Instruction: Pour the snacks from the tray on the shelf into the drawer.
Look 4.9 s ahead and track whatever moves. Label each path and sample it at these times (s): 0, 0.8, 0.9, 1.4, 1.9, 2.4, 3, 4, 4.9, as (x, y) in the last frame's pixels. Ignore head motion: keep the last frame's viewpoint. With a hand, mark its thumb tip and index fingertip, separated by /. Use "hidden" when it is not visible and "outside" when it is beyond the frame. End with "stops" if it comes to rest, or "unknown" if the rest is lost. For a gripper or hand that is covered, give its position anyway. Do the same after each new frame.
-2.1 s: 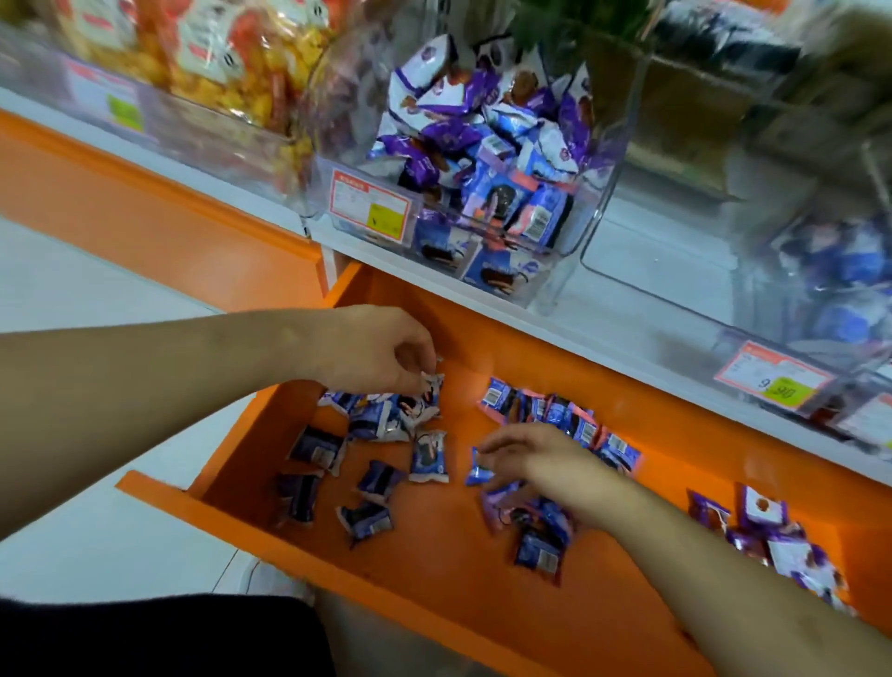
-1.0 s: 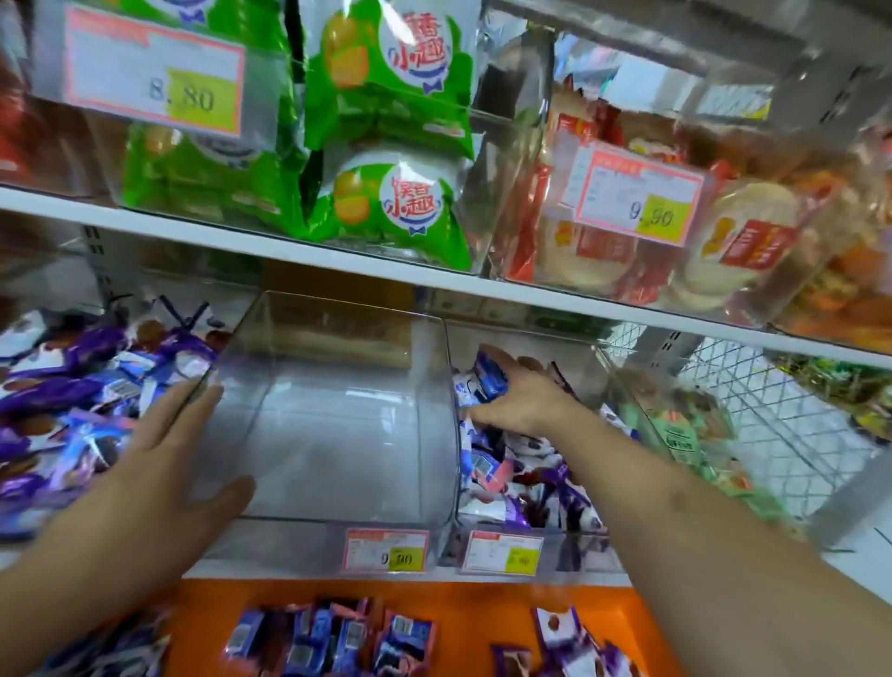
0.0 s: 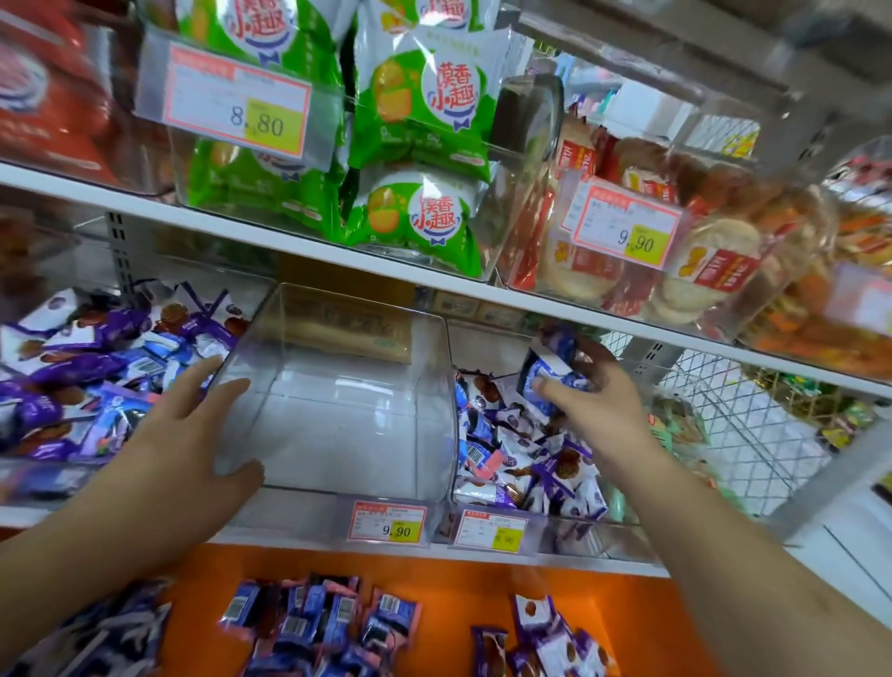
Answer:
bunch of blue and pink snack packets: (552, 374) (316, 579) (310, 547) (284, 506) (287, 542) (234, 513) (53, 527) (273, 601) outside
blue and white snack packet: hidden (394, 533) (392, 516) (426, 497) (363, 557) (380, 577) outside stops
left hand: (263, 467)/(246, 377) (316, 580)/(323, 499) (303, 559)/(307, 482) (279, 540)/(290, 481) (292, 588)/(302, 532) (246, 534)/(232, 478) (49, 571)/(75, 488) (257, 653)/(291, 570) (353, 575)/(368, 542)
right hand: (534, 377)/(562, 347) (348, 626)/(347, 540) (368, 608)/(373, 531) (420, 572)/(435, 502) outside/(319, 567) (300, 641)/(326, 596) outside/(153, 670) outside/(466, 670) (451, 620)/(442, 598)

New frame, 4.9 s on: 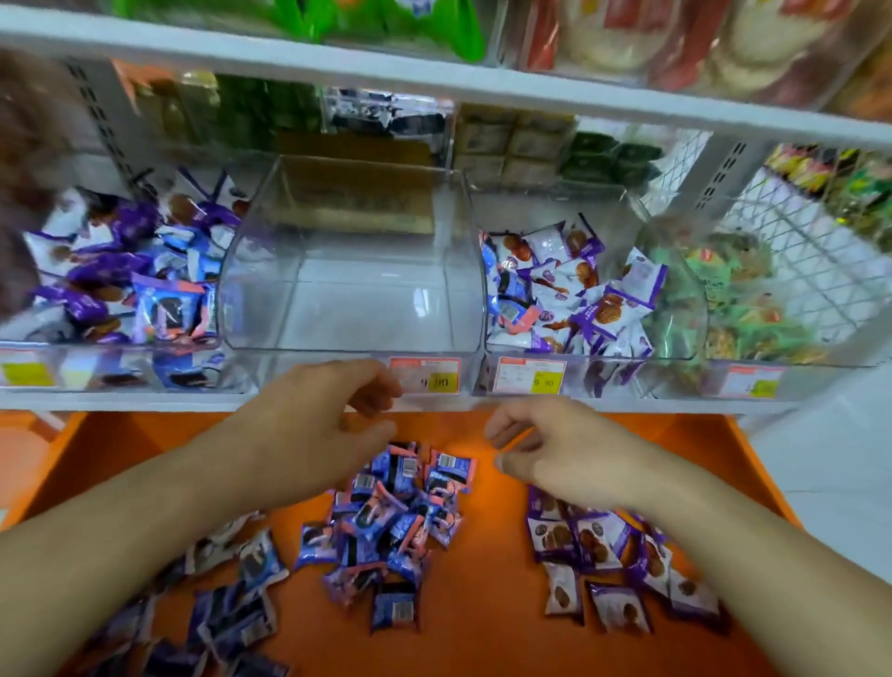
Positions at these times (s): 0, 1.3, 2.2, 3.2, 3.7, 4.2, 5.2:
bunch of purple and white snack packets: (623, 297) (668, 301) (651, 495) (610, 486) stops
bunch of purple and white snack packets: hidden (597, 331) (597, 331) (562, 309) (560, 311) (586, 312) (677, 486)
left hand: (393, 421)/(404, 393) (475, 355)/(491, 279) (621, 522)/(595, 482) (493, 342)/(491, 253) (496, 339)/(492, 250) (497, 340)/(490, 248) (500, 356)/(506, 263)
right hand: (494, 456)/(483, 439) (648, 317)/(674, 274) (654, 525)/(656, 458) (538, 349)/(544, 286) (538, 350)/(552, 291) (563, 345)/(575, 303) (660, 489)/(660, 442)

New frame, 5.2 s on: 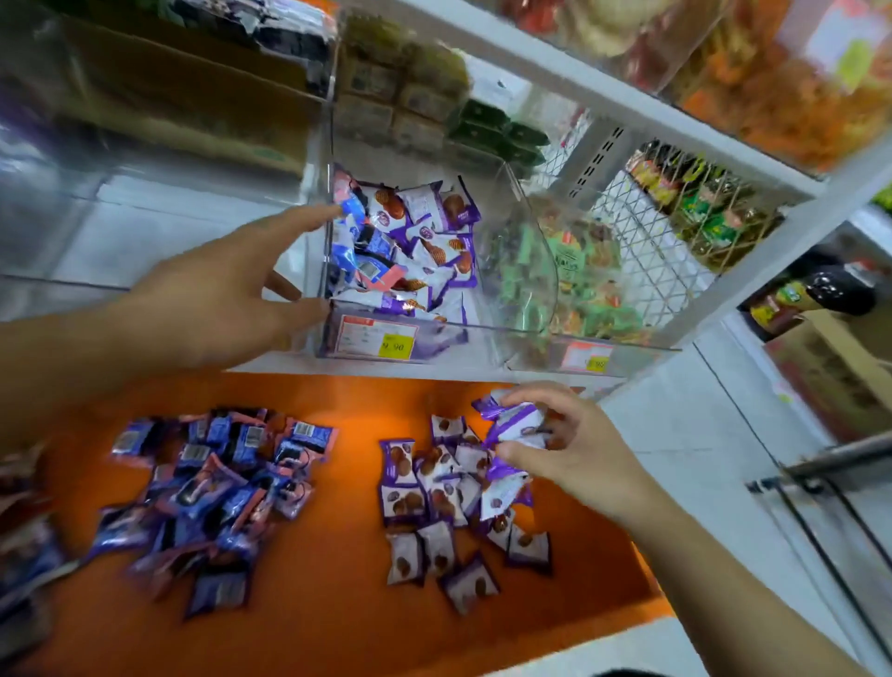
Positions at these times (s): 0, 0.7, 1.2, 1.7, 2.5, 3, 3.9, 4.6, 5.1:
bunch of purple and white snack packets: (510, 447) (459, 418) (459, 418) (459, 418) (459, 418) (459, 418) (459, 418) hidden hidden
bunch of blue and purple snack packets: (376, 269) (376, 269) (374, 260) (376, 258) (478, 209) (381, 283) (449, 359) (218, 481) (218, 481)
left hand: (339, 304)/(348, 192) (337, 295)/(338, 172) (341, 292)/(336, 164) (341, 294)/(341, 168) (336, 293)/(339, 173) (373, 357)/(348, 267) (344, 465)/(354, 389) (39, 326)/(77, 278) (188, 295)/(224, 211)
right hand: (498, 450)/(504, 405) (448, 281)/(440, 260) (340, 280)/(388, 236) (354, 289)/(367, 218) (469, 229)/(474, 196) (365, 336)/(366, 291) (442, 418)/(439, 368) (229, 446)/(268, 390) (351, 323)/(330, 307)

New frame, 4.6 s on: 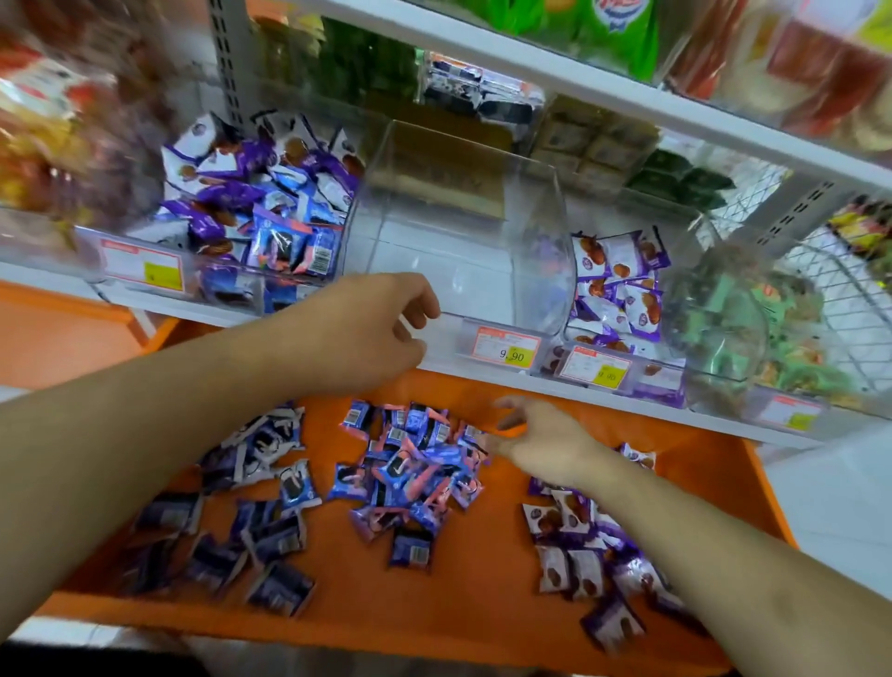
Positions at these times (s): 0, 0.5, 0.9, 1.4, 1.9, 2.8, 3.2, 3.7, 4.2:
blue and white snack packet: hidden hidden (581, 294) (604, 294) (634, 295) hidden hidden hidden hidden
purple and white snack packet: hidden hidden hidden (579, 306) (704, 319) (548, 451) (640, 467) stops
bunch of purple and white snack packets: hidden hidden hidden hidden hidden (609, 339) (609, 339) (609, 339) (651, 317)
left hand: (428, 338)/(444, 309) (507, 326)/(537, 271) (570, 338)/(604, 258) (580, 341)/(610, 252) (618, 304)/(613, 274) (412, 355)/(433, 328) (567, 320)/(600, 256) (577, 321)/(606, 245) (572, 331)/(605, 251)
right hand: (473, 435)/(489, 397) (601, 357)/(589, 344) (576, 333)/(580, 276) (560, 312)/(557, 277) (667, 319)/(675, 266) (550, 457)/(535, 433) (667, 446)/(649, 422) (641, 369)/(602, 322) (640, 335)/(627, 298)

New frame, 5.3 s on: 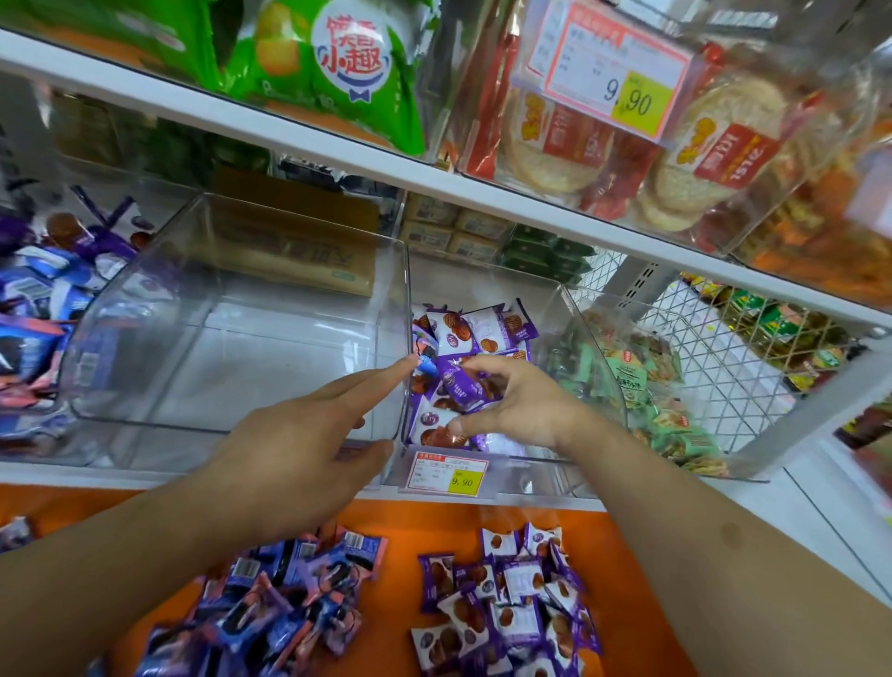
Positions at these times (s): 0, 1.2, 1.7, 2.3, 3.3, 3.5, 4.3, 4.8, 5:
bunch of purple and white snack packets: (457, 398) (443, 580) stops
bunch of purple and white snack packets: (478, 331) (478, 331) (467, 335) (462, 379) (571, 591) (538, 601) (538, 601) (538, 601) hidden
blue and pink snack packet: (425, 363) (425, 363) (425, 363) (425, 363) (425, 363) (425, 363) (452, 398) (421, 481) (292, 572)
purple and white snack packet: hidden hidden hidden hidden (465, 400) (465, 400) (477, 430) (488, 456) (369, 527)
left hand: (411, 437)/(421, 335) (408, 444)/(430, 345) (412, 442)/(426, 340) (410, 442)/(428, 339) (411, 451)/(427, 346) (411, 449)/(429, 346) (410, 445)/(423, 337) (400, 429)/(386, 438) (315, 552)/(303, 528)
right hand: (461, 435)/(457, 388) (542, 555)/(524, 505) (441, 374)/(469, 283) (459, 418)/(470, 396) (564, 617)/(537, 548) (564, 604)/(534, 530) (448, 427)/(444, 393) (408, 506)/(435, 420) (290, 625)/(316, 468)

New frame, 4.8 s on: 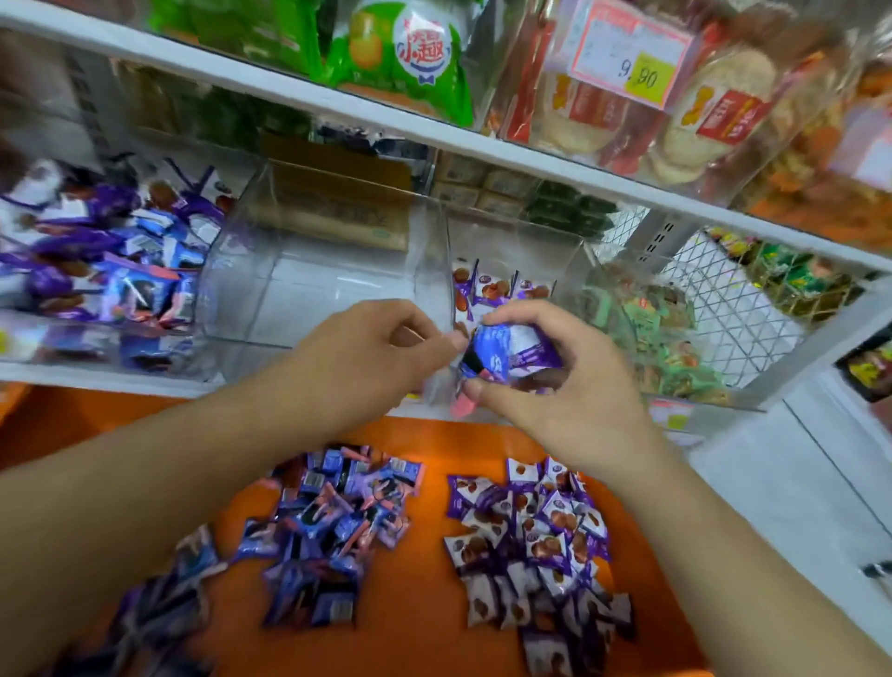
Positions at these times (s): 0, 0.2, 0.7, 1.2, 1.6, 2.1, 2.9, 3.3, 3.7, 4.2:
blue and pink snack packet: (484, 360) (394, 424) (310, 519) hidden hidden hidden hidden hidden hidden hidden
purple and white snack packet: (527, 355) (441, 403) (526, 475) (575, 486) hidden hidden hidden hidden hidden hidden
bunch of purple and white snack packets: (492, 289) (492, 289) (492, 289) (492, 289) (492, 289) (465, 288) (474, 282) (538, 261) (592, 424) (560, 497)
left hand: (462, 335)/(449, 345) (404, 419)/(390, 409) (387, 423)/(387, 383) (444, 353)/(468, 276) (450, 366)/(472, 285) (457, 372)/(475, 289) (458, 371)/(471, 285) (454, 374)/(466, 288) stops
right hand: (468, 391)/(487, 330) (388, 468)/(400, 366) (541, 496)/(505, 470) (556, 360)/(548, 331) (469, 299)/(498, 257) (447, 319)/(452, 255) (456, 304)/(469, 266) (526, 279)/(545, 242) (597, 466)/(598, 397) (585, 384)/(572, 362)

